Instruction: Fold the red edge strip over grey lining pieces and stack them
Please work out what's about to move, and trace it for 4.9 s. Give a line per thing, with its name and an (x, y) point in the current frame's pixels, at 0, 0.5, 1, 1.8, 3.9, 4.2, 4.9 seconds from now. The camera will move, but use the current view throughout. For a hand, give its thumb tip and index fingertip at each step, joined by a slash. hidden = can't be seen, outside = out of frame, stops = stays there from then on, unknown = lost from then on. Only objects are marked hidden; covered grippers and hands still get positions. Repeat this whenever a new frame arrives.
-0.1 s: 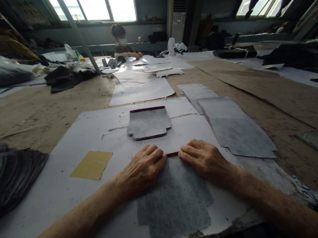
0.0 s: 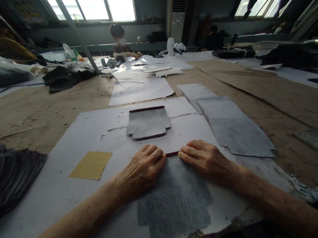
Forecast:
grey lining piece with red edge: (173, 197) (173, 193) (171, 199) (164, 197) hidden (155, 168) (147, 127)
left hand: (160, 161)/(168, 159) (159, 160)/(167, 160) (149, 162)/(160, 159) (140, 166)/(147, 163) (140, 162)/(143, 159) (131, 154)/(133, 159) (129, 110)/(130, 113)
right hand: (186, 158)/(180, 157) (201, 145)/(191, 147) (174, 162)/(167, 160) (154, 166)/(152, 168) unknown

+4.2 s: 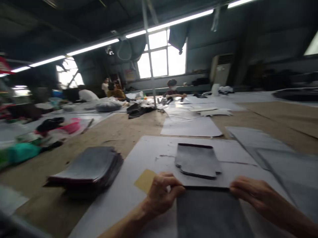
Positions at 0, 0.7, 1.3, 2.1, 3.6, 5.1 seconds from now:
grey lining piece with red edge: (211, 215) (197, 165) (198, 162) (197, 159) stops
grey lining piece with red edge: (293, 182) (293, 182) (293, 182) outside hidden outside
left hand: (186, 187)/(187, 192) (182, 144)/(182, 146) (180, 144)/(181, 142) (263, 224)/(271, 216) (282, 186)/(279, 194) (204, 207)/(215, 214)
right hand: (232, 189)/(238, 201) (213, 146)/(214, 149) (210, 145)/(212, 145) outside outside (241, 220)/(230, 217)

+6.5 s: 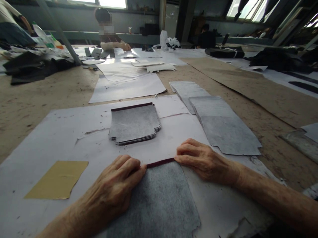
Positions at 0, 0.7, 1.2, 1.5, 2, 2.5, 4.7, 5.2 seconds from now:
grey lining piece with red edge: (157, 204) (149, 228) (143, 232) (143, 229) (128, 229) (133, 223) hidden hidden
left hand: (134, 173)/(149, 172) (133, 174)/(146, 176) (106, 178)/(123, 173) (109, 182)/(124, 175) (101, 182)/(118, 175) (101, 203)/(110, 202) unknown
right hand: (185, 160)/(176, 165) (156, 170)/(151, 174) (153, 174)/(141, 170) (151, 176)/(141, 172) (130, 180)/(123, 179) (134, 174)/(113, 174) unknown

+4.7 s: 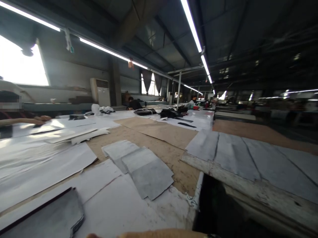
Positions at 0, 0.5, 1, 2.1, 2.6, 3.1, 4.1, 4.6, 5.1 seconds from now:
grey lining piece with red edge: (148, 173) (148, 173) (148, 173) (148, 173) (148, 173) (150, 166) (134, 219) outside hidden

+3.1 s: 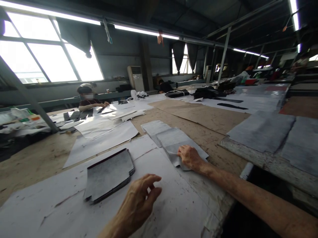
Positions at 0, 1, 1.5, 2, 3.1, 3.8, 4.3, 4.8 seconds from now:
grey lining piece with red edge: (181, 145) (165, 184) (147, 228) hidden outside outside outside outside
left hand: (160, 186)/(163, 181) (171, 161)/(173, 152) (134, 169)/(144, 186) outside (111, 221)/(126, 210) (112, 220)/(127, 209) stops

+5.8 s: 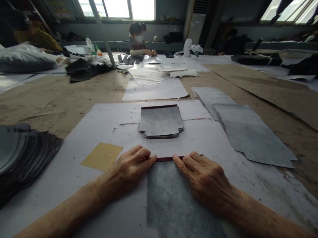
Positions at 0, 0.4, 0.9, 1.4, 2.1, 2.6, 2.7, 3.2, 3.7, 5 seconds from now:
grey lining piece with red edge: (179, 202) (173, 201) (173, 197) (174, 199) (178, 200) (183, 201) (177, 194) (173, 171) (178, 171) (178, 170)
left hand: (144, 162)/(159, 159) (152, 167)/(158, 161) (138, 156)/(149, 153) (140, 174)/(149, 174) (142, 165)/(148, 166) (157, 162)/(160, 164) (153, 159)/(154, 162) (144, 151)/(141, 156) (146, 153)/(143, 158) (145, 152)/(146, 158)
right hand: (187, 166)/(174, 157) (174, 166)/(165, 160) (167, 163)/(158, 162) (166, 161)/(150, 159) (168, 157)/(167, 157) (169, 163)/(170, 161) (177, 160)/(177, 156) (188, 145)/(187, 142) (188, 140)/(186, 139) (187, 141)/(193, 147)

